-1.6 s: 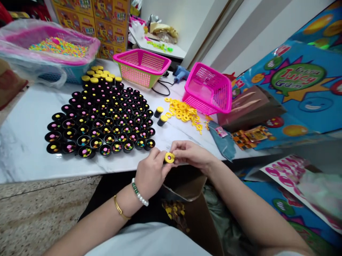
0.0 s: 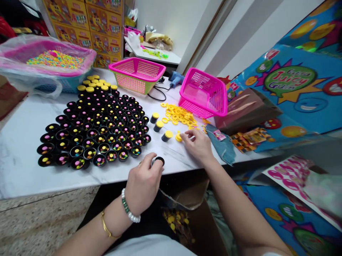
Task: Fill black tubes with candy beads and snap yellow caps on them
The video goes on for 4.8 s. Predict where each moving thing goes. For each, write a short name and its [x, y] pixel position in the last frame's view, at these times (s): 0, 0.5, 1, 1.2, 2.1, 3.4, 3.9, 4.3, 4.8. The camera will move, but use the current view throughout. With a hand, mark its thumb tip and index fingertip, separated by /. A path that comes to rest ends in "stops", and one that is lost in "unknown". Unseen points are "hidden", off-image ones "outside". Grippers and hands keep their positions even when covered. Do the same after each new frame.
black candy tube: [159, 162] [160, 165] [158, 166] [158, 166] [159, 168] [156, 146] stops
yellow flip cap: [179, 137] [186, 143] [159, 165] [158, 163] [161, 166] [158, 143] stops
black candy tube: [136, 151] [136, 151] [136, 151] [136, 151] [136, 151] [152, 164] [157, 165] stops
yellow flip cap: hidden hidden hidden hidden [181, 134] [185, 133] [179, 159] [173, 167] [151, 165]
left hand: [159, 167]/[161, 166] [160, 170]/[160, 159] [162, 171]/[161, 165] [161, 170]/[161, 165] [164, 172]/[165, 162] [149, 169]/[152, 169] [156, 169]/[156, 158] [156, 170]/[157, 163] [156, 170]/[156, 163]
right hand: [181, 135]/[184, 136] [184, 144]/[188, 141] [160, 159]/[167, 160] [158, 159]/[167, 160] [166, 153]/[165, 160] [184, 141]/[187, 134] [177, 160]/[179, 156] [172, 167]/[174, 158] [164, 162]/[164, 151]

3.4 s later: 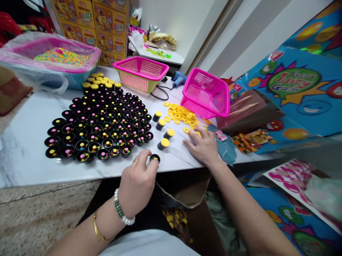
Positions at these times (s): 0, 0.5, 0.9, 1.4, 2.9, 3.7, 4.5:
yellow flip cap: [187, 131] [180, 156] [175, 163] [154, 159] [152, 159] [150, 156] [152, 162]
left hand: [151, 164]/[154, 165] [157, 165]/[158, 155] [158, 166]/[159, 159] [158, 166]/[158, 160] [158, 165]/[157, 159] [161, 160]/[159, 165] [158, 164]/[160, 160]
right hand: [185, 140]/[189, 133] [179, 158]/[180, 154] [174, 164]/[175, 155] [166, 158]/[166, 148] [157, 155]/[162, 156] stops

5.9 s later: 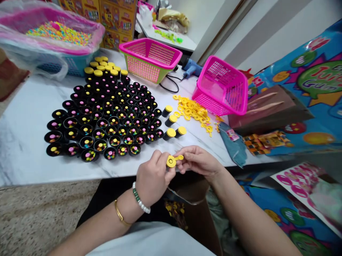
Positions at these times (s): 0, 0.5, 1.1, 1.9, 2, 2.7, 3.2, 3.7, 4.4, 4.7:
black tube with yellow cap: [167, 111] [167, 111] [167, 111] [167, 111] [167, 111] [166, 109] [164, 101] hidden hidden hidden
black tube with yellow cap: [171, 121] [171, 121] [171, 121] [171, 118] [170, 118] [171, 114] hidden hidden hidden hidden
black candy tube: [169, 164] [168, 164] [167, 156] [173, 136] [172, 136] [170, 129] [167, 112] [165, 107] [164, 102] [165, 102]
yellow flip cap: [171, 161] [170, 163] [173, 156] [175, 134] [174, 134] hidden hidden hidden hidden hidden
left hand: [171, 164]/[170, 162] [166, 165]/[167, 164] [161, 162]/[163, 152] [164, 164]/[167, 159] [165, 164]/[167, 159] [165, 165]/[168, 162] [163, 166]/[169, 165] [164, 166]/[169, 166] [166, 167]/[170, 169] [167, 167]/[171, 168]
right hand: [184, 155]/[177, 158] [167, 161]/[176, 163] [170, 161]/[176, 153] [167, 133]/[174, 112] [166, 132]/[170, 112] [166, 128]/[163, 114] [165, 114]/[161, 104] [163, 106]/[161, 101] [154, 89]/[152, 83] [153, 94]/[149, 85]

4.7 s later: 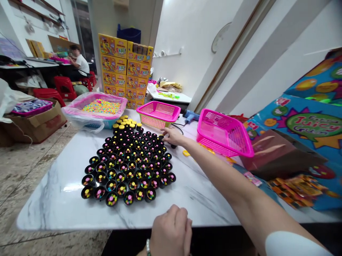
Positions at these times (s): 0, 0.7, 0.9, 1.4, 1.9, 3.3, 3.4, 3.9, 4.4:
black candy tube: [172, 177] [172, 177] [172, 177] [171, 177] [180, 187] [184, 206] [182, 202] [186, 208] [190, 212]
yellow flip cap: hidden hidden [188, 154] [184, 179] [192, 218] [191, 200] [189, 197] [192, 203] [193, 205]
left hand: [185, 219]/[189, 221] [185, 220]/[190, 221] [186, 222]/[189, 223] [180, 193]/[180, 186] [187, 195]/[190, 199] [199, 201]/[200, 211] [200, 202]/[200, 211] [194, 209]/[193, 202] [195, 210]/[192, 204]
right hand: [163, 140]/[159, 133] [171, 135]/[169, 131] [187, 145]/[185, 143] [190, 194]/[186, 183] [199, 232]/[192, 224] [193, 197]/[197, 200] [194, 197]/[198, 201] [204, 196]/[197, 198] [191, 201]/[193, 201]

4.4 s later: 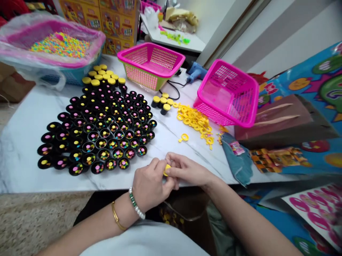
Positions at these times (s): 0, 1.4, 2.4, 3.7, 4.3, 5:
black candy tube: [166, 171] [165, 114] stops
yellow flip cap: [167, 169] [167, 111] stops
pile of yellow caps: [194, 119] [194, 119] [193, 126] [205, 133] [196, 133] [188, 140]
left hand: [168, 173]/[167, 168] [161, 167]/[161, 152] [165, 167]/[165, 159] [170, 171]/[168, 164] [170, 171]/[168, 164] [171, 173]/[171, 164]
right hand: [164, 169]/[169, 166] [174, 118]/[172, 114] [180, 85]/[185, 83] [208, 104]/[208, 109] [194, 112]/[193, 114] [195, 133]/[189, 124]

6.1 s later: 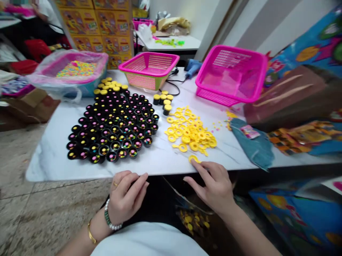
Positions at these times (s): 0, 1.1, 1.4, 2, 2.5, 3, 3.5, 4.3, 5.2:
black candy tube: [148, 142] [159, 162] [158, 164] [155, 162] [157, 165] [160, 167] [160, 163] [164, 104] [160, 102]
yellow flip cap: [193, 159] [169, 162] [159, 163] [159, 161] [160, 163] [161, 164] [162, 161] [165, 101] [162, 99]
black candy tube: hidden [147, 143] [147, 143] [147, 143] [147, 143] [147, 143] [147, 143] [147, 143] [155, 149]
left hand: [140, 184]/[146, 176] [163, 167]/[159, 155] [162, 166]/[160, 161] [162, 160]/[161, 165] [162, 167]/[163, 160] [162, 169]/[165, 166] [159, 172]/[161, 156] [161, 172]/[160, 152] [150, 172]/[149, 158]
right hand: [188, 177]/[190, 162] [170, 159]/[167, 154] [159, 159]/[161, 158] [157, 157]/[164, 162] [169, 154]/[167, 159] [166, 165]/[164, 158] [160, 167]/[161, 158] [159, 112]/[162, 107] [154, 153]/[153, 150]

